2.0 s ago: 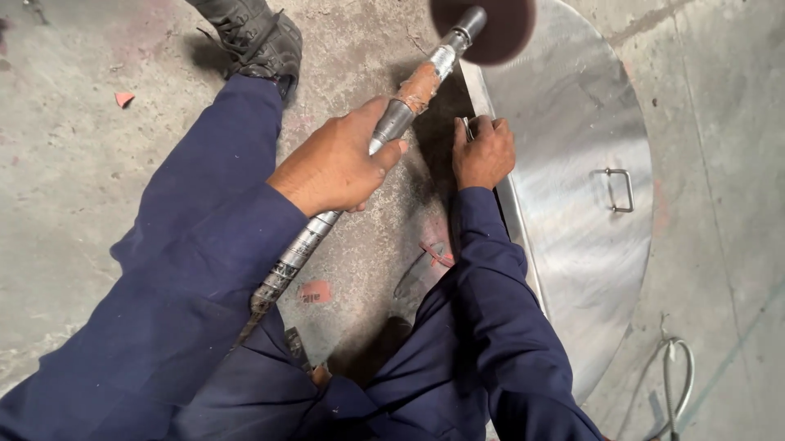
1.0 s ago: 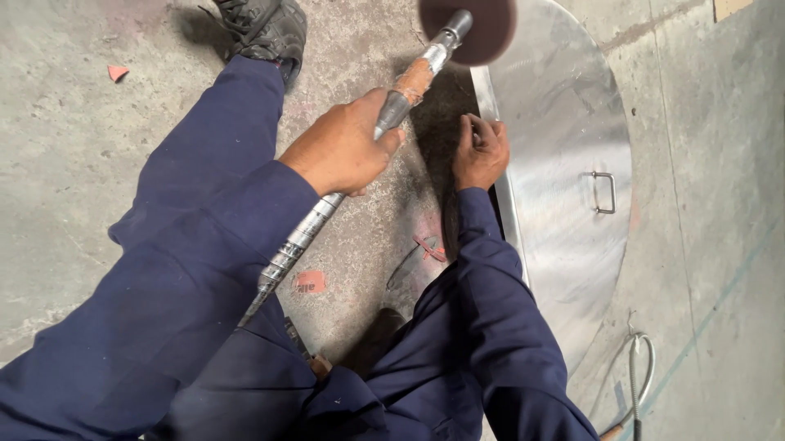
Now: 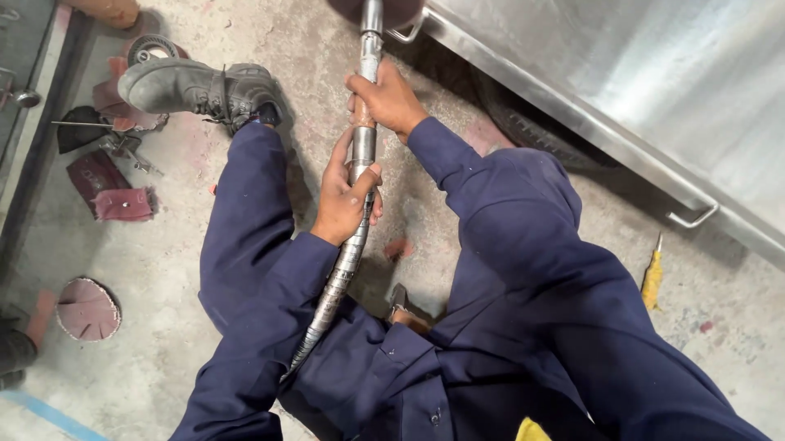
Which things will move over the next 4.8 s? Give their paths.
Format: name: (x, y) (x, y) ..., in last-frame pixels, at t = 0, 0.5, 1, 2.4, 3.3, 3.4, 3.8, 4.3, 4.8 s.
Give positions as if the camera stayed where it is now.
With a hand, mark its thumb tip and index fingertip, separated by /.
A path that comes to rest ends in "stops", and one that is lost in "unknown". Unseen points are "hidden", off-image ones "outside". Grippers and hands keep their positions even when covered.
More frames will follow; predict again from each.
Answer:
flexible-shaft grinder with sanding disc: (364, 141) (361, 144) (360, 150) (300, 138) (301, 138) (301, 138) (299, 141) (304, 136) (296, 138)
left hand: (378, 170)/(355, 125) (377, 173)/(350, 130) (377, 178)/(348, 134) (305, 172)/(280, 117) (306, 171)/(280, 118) (308, 172)/(283, 118) (308, 171)/(282, 116) (310, 171)/(283, 118) (305, 173)/(275, 117)
right hand: (348, 79)/(359, 75) (344, 81)/(356, 78) (341, 87)/(353, 85) (297, 86)/(309, 92) (297, 86)/(310, 84) (296, 84)/(310, 81) (296, 86)/(309, 80) (299, 84)/(313, 85) (299, 74)/(301, 68)

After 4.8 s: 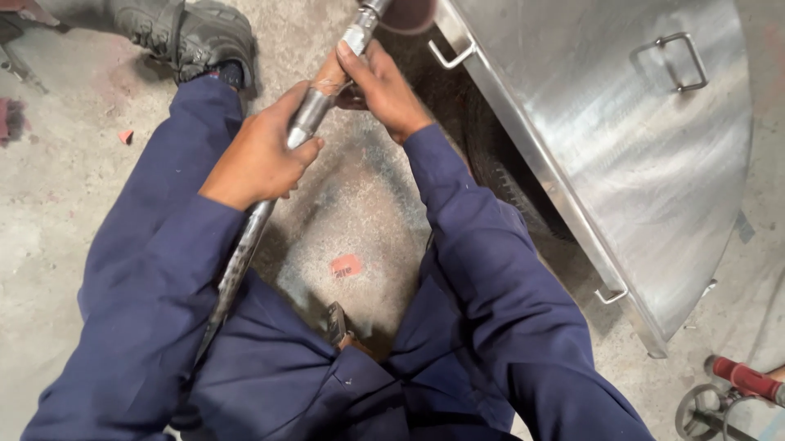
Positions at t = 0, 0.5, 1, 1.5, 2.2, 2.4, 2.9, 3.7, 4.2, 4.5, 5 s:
flexible-shaft grinder with sanding disc: (315, 108) (291, 90) (304, 95) (295, 106) (271, 129) (265, 127) (279, 127) (280, 109) (282, 105) (283, 109) (336, 163)
semicircular steel lid: (623, 113) (640, 103) (585, 114) (591, 115) (506, 46) (500, 47) (525, 62) (571, 81) (601, 89) (613, 92) (692, 169)
left hand: (318, 145)/(307, 78) (314, 128)/(306, 61) (316, 127)/(303, 63) (315, 143)/(291, 71) (292, 175)/(254, 95) (286, 169)/(239, 93) (294, 169)/(265, 94) (296, 148)/(264, 75) (300, 142)/(273, 73) (302, 151)/(278, 79) (342, 197)/(329, 129)
right hand: (344, 49)/(340, 45) (668, 226)/(688, 229) (622, 287)/(602, 279) (656, 271)/(643, 277) (455, 110)/(454, 95) (453, 107)/(447, 96) (451, 103)/(464, 104) (463, 97)/(472, 100) (461, 97)/(467, 98) (460, 98)/(467, 100) (389, 122)/(363, 110)

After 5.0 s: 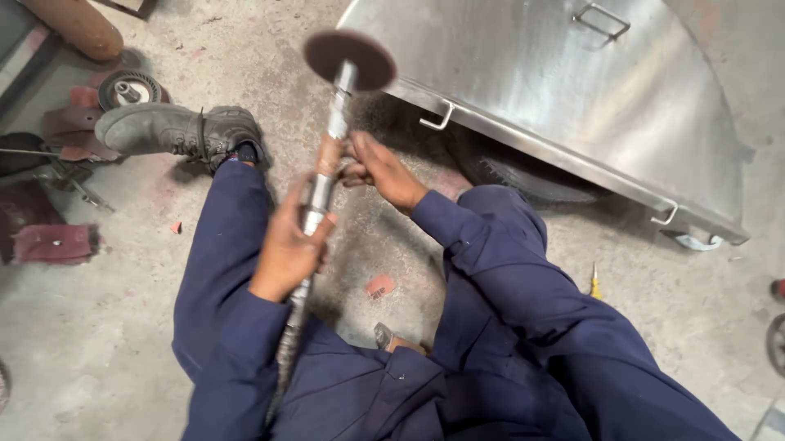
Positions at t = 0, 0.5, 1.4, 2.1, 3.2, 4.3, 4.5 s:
flexible-shaft grinder with sanding disc: (323, 191) (350, 223) (341, 209) (298, 165) (312, 158) (349, 183) (372, 191)
semicircular steel lid: (558, 71) (558, 71) (558, 71) (591, 113) (560, 108) (570, 110) (570, 110)
left hand: (335, 218)/(310, 166) (362, 243)/(340, 206) (354, 232)/(336, 190) (308, 186)/(287, 154) (321, 177)/(303, 149) (366, 200)/(357, 166) (388, 212)/(379, 176)
right hand: (357, 144)/(335, 143) (346, 169)/(347, 182) (349, 155)/(352, 156) (420, 157)/(453, 119) (422, 150)/(448, 112) (355, 169)/(354, 165) (380, 142)/(366, 165)

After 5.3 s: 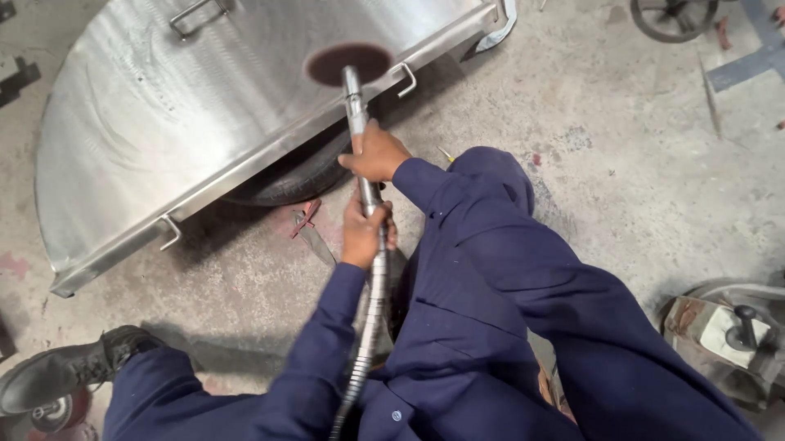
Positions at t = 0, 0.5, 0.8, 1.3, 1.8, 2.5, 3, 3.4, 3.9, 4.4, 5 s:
flexible-shaft grinder with sanding disc: (369, 191) (379, 184) (404, 174) (398, 177) (397, 181) stops
left hand: (392, 211)/(380, 182) (399, 189)/(384, 174) (418, 194)/(389, 168) (417, 193)/(394, 174) (413, 194)/(398, 180) (411, 194)/(381, 176) stops
right hand: (339, 156)/(368, 129) (353, 156)/(367, 131) (383, 154)/(394, 128) (380, 157)/(386, 133) (376, 160)/(385, 137) (379, 159)/(388, 138) (382, 159)/(393, 142) stops

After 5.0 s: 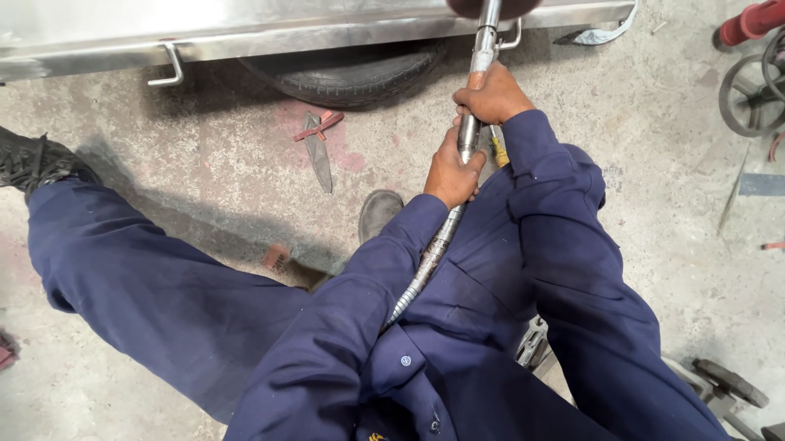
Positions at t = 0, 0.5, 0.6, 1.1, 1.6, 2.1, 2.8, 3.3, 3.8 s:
flexible-shaft grinder with sanding disc: (469, 130) (456, 132) (451, 128) (452, 129) (435, 119) (286, 151) (309, 153) (398, 38) (569, 175)
semicircular steel lid: (294, 12) (294, 12) (294, 12) (294, 12) (294, 12) outside outside (354, 55) (354, 55)
left hand: (482, 154)/(458, 117) (478, 156)/(456, 116) (476, 153)/(456, 119) (470, 150)/(463, 141) (453, 142)/(443, 126) (319, 175)/(307, 153) (332, 182)/(329, 146) (450, 73)/(437, 64) (576, 205)/(578, 192)
right hand: (456, 96)/(471, 82) (447, 92)/(462, 81) (440, 93)/(461, 79) (450, 95)/(469, 77) (452, 26)/(457, 46) outside (449, 3)/(451, 22) outside (582, 124)/(587, 131)

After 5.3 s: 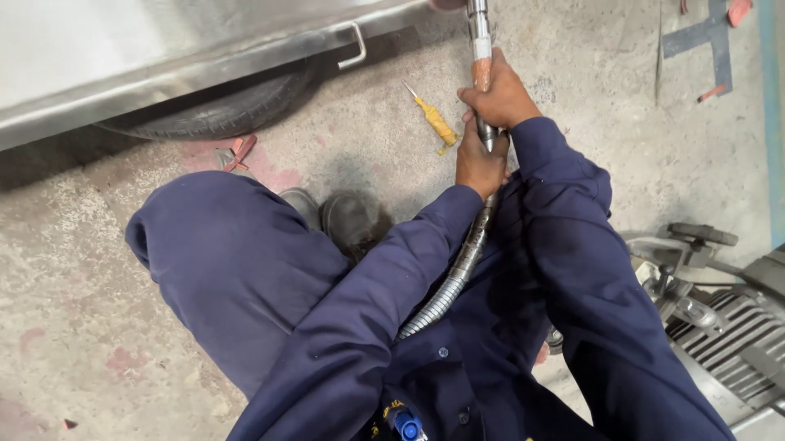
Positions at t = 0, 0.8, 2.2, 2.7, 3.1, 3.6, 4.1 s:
flexible-shaft grinder with sanding disc: (487, 125) (477, 122) (469, 119) (476, 119) (456, 121) (447, 127) (447, 128)
left hand: (506, 135)/(488, 118) (494, 137)/(459, 109) (485, 140)/(452, 107) (493, 141)/(464, 99) (478, 133)/(453, 107) (467, 140)/(446, 115) (467, 142)/(450, 121)
right hand: (465, 90)/(481, 61) (451, 92)/(466, 66) (442, 89)/(463, 56) (456, 78)/(474, 55) (438, 86)/(461, 54) (434, 94)/(452, 62) (434, 92)/(452, 65)

